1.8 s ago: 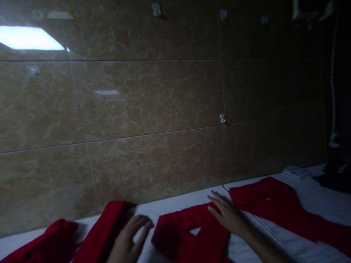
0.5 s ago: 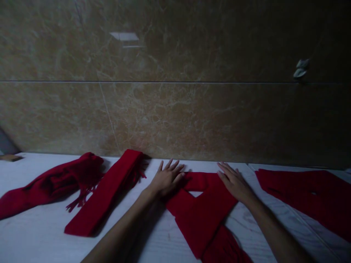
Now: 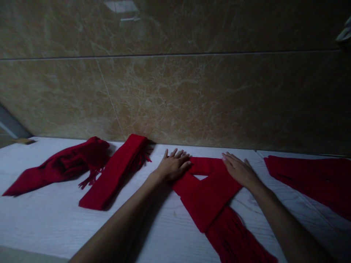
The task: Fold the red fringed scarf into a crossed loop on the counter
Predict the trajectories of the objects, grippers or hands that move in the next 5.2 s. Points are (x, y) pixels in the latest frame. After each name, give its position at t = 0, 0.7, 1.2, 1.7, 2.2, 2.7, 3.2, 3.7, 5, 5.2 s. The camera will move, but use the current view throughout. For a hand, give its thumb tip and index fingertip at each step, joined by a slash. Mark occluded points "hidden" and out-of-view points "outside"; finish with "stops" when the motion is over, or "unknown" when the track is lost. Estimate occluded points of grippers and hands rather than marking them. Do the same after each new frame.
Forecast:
right hand: (224, 159)/(221, 155) (223, 160)/(219, 154) (221, 161)/(217, 157) (214, 165)/(210, 159) (215, 164)/(213, 159) (215, 165)/(212, 159) (221, 161)/(218, 160) (221, 160)/(218, 158) (211, 165)/(208, 160) (211, 164)/(207, 158)

